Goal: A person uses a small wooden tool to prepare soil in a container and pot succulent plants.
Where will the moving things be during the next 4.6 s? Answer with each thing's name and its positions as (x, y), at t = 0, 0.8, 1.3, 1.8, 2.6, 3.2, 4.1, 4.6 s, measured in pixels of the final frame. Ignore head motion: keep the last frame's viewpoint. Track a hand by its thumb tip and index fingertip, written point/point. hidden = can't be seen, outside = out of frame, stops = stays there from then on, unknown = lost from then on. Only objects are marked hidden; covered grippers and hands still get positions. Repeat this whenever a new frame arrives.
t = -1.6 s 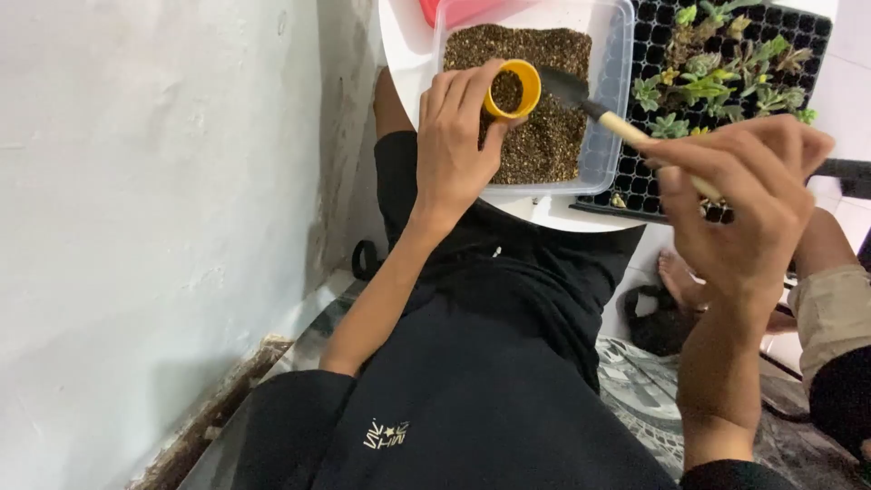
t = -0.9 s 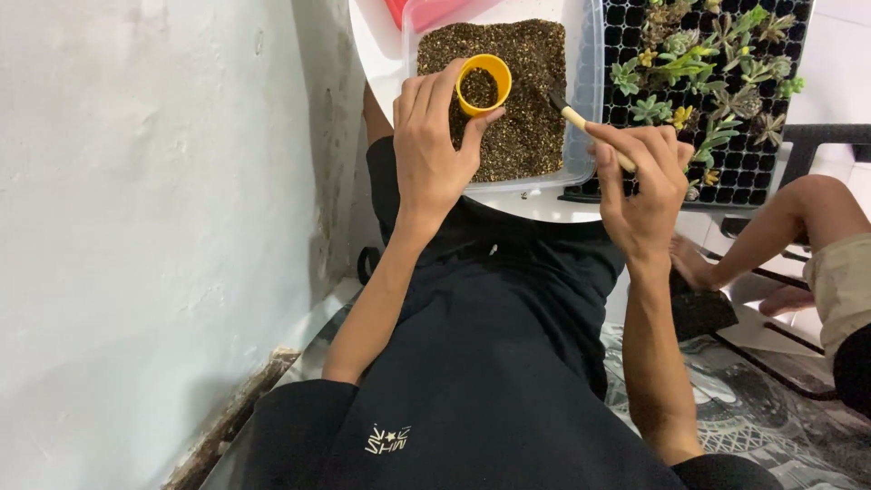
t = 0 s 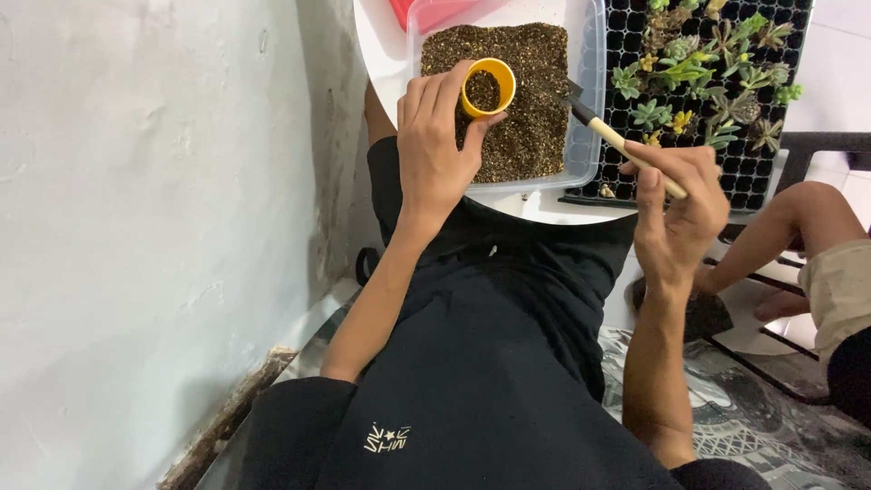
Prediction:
mini shovel with wooden handle: (607, 133) (592, 148) (561, 151) (592, 147) (573, 172) (563, 176) (613, 158) (570, 173)
right hand: (637, 162)/(633, 147) (617, 155)/(613, 157) (581, 172)/(575, 160) (628, 173)/(616, 160) (597, 181)/(593, 180) (587, 198)/(579, 187) (645, 181)/(639, 177) (591, 190)/(579, 178)

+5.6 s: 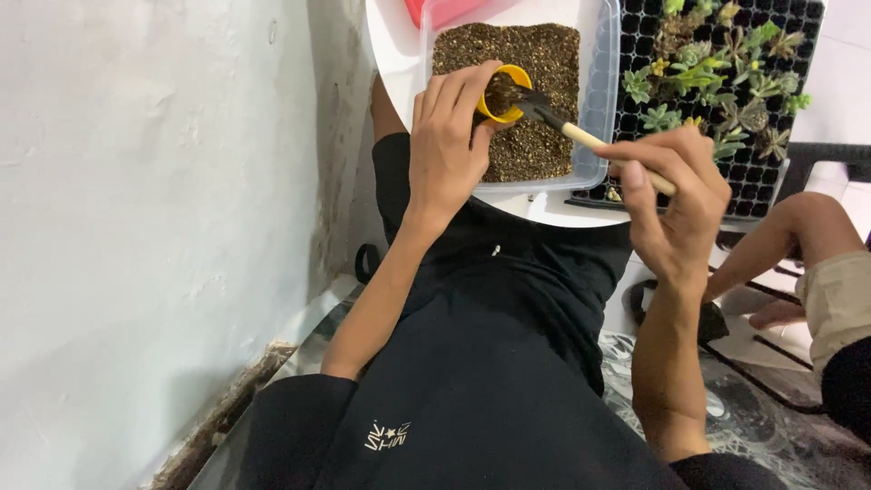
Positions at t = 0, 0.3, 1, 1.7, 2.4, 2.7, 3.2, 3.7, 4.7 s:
small yellow plastic pot: (504, 95) (485, 80) (508, 101) (502, 81) (505, 81) (509, 82) stops
mini shovel with wooden handle: (584, 137) (632, 155) (608, 159) (581, 135) (561, 154) (573, 142) (590, 132) (604, 123) (602, 126)
left hand: (491, 122)/(495, 63) (486, 110)/(474, 53) (504, 128)/(497, 72) (520, 109)/(484, 58) (521, 112)/(487, 61) stops
right hand: (622, 161)/(605, 151) (681, 183)/(666, 168) (639, 176)/(627, 164) (601, 173)/(602, 147) (603, 182)/(588, 155) (609, 181)/(600, 151) (626, 175)/(619, 144) (639, 172)/(631, 142) (637, 173)/(630, 146)

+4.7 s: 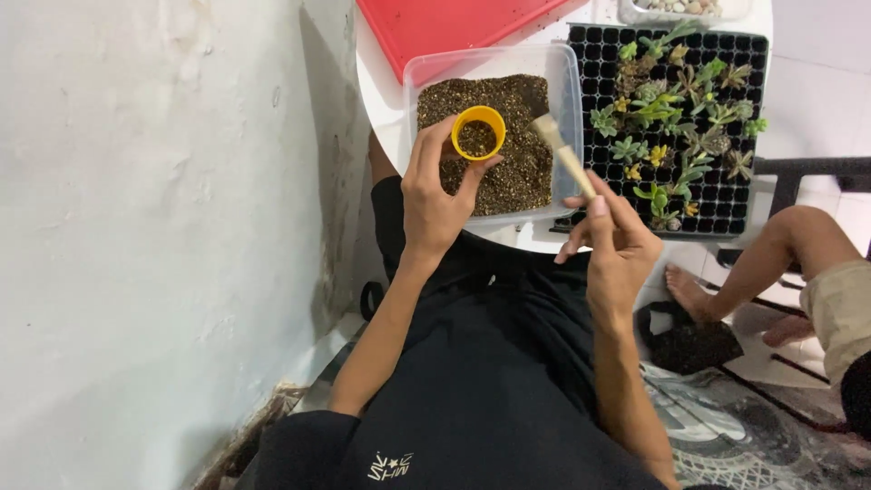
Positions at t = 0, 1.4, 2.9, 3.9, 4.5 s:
mini shovel with wooden handle: (568, 159) (537, 178) (557, 188) (586, 196) (547, 188)
left hand: (496, 155)/(460, 112) (489, 156)/(454, 115) (485, 159)/(445, 119) (474, 170)/(464, 121) (468, 174)/(473, 122)
right hand: (603, 199)/(595, 175) (576, 207)/(566, 186) (579, 213)/(581, 192) (615, 226)/(621, 206) (574, 218)/(573, 198)

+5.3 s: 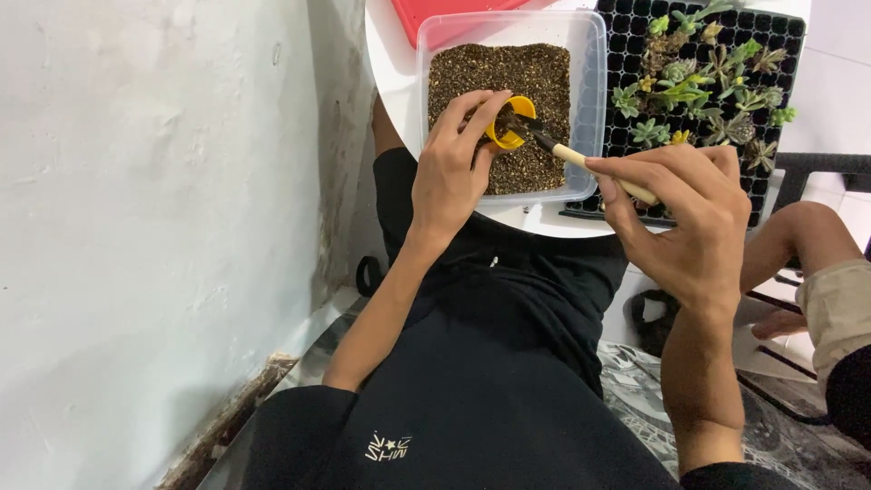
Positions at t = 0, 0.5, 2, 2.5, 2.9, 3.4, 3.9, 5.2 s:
small yellow plastic pot: (509, 122) (509, 122) (476, 96) (475, 98) (475, 100) (474, 102) (476, 93) (474, 94)
mini shovel with wooden handle: (573, 157) (578, 158) (576, 85) (544, 144) (565, 120) (579, 73) (570, 135) (596, 136)
left hand: (489, 149)/(506, 91) (487, 150)/(504, 90) (496, 123)/(454, 82) (495, 126)/(454, 83) (495, 127)/(453, 85) (494, 129)/(454, 86) (494, 122)/(453, 77) (493, 122)/(451, 78)
right hand: (600, 180)/(596, 164) (605, 178)/(600, 164) (588, 103)/(580, 85) (559, 170)/(550, 154) (576, 137)/(587, 125) (568, 80)/(578, 67) (573, 153)/(570, 142) (589, 134)/(599, 139)

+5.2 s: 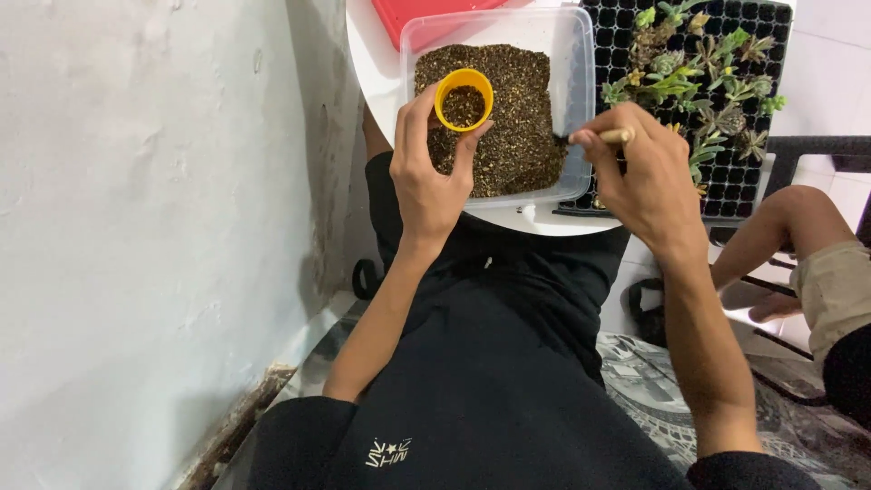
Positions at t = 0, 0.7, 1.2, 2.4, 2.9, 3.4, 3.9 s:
small yellow plastic pot: (463, 101) (462, 96) (466, 97) (470, 97) (478, 101) (487, 111) (481, 101)
mini shovel with wooden handle: (588, 137) (531, 87) (597, 126) (577, 151) (604, 154) (592, 118) (640, 124)
left hand: (484, 128)/(439, 87) (482, 123)/(437, 82) (486, 123)/(441, 85) (493, 123)/(446, 83) (494, 126)/(456, 85) (492, 140)/(470, 89) (493, 132)/(460, 83)
right hand: (580, 135)/(591, 140) (535, 68)/(540, 74) (619, 115)/(619, 121) (597, 148)/(590, 142) (641, 153)/(630, 146) (625, 108)/(621, 110) (684, 111)/(673, 116)

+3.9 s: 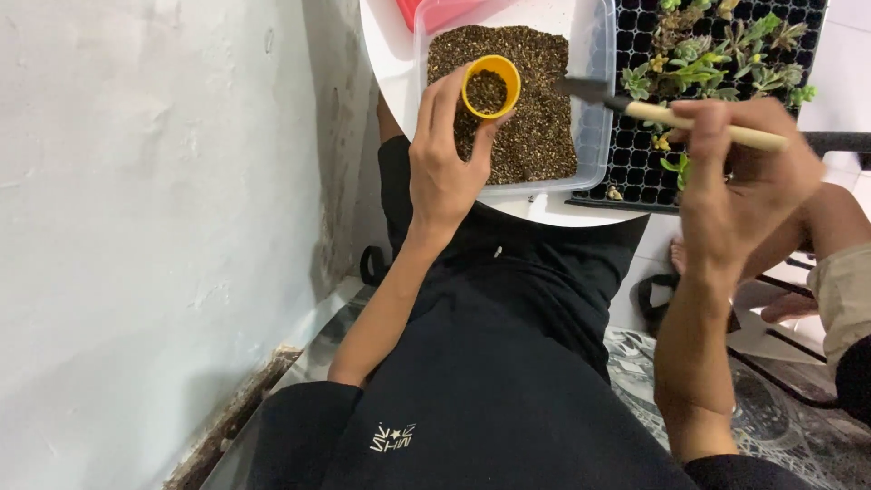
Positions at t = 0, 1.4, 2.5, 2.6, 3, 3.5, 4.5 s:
small yellow plastic pot: (490, 87) (502, 101) (480, 85) (480, 84) (494, 94) (504, 102) (481, 86)
mini shovel with wooden handle: (656, 114) (620, 131) (566, 163) (575, 163) (634, 152) (613, 120) (583, 150)
left hand: (501, 120)/(469, 67) (497, 134)/(489, 75) (499, 112)/(455, 71) (500, 111)/(455, 70) (494, 129)/(477, 73) (498, 135)/(489, 79) (497, 115)/(459, 70)
right hand: (703, 101)/(691, 106) (653, 139)/(654, 132) (578, 163)/(579, 154) (598, 166)/(598, 153) (672, 163)/(675, 149) (647, 128)/(652, 118) (613, 158)/(612, 141)

